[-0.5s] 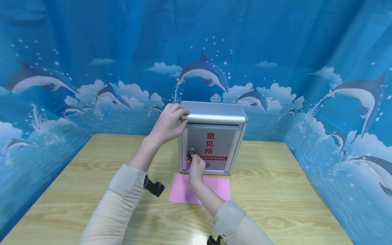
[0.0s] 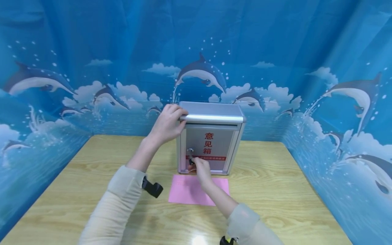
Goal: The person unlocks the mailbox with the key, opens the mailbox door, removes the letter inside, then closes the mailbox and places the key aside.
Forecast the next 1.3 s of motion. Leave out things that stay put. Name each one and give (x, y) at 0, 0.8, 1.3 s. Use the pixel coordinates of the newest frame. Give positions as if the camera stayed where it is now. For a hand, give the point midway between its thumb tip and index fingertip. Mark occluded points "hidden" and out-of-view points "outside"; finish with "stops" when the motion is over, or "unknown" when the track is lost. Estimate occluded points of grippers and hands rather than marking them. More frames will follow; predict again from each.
small bunch of keys: (192, 162) (232, 183) hidden
right hand: (191, 161) (230, 184) unknown

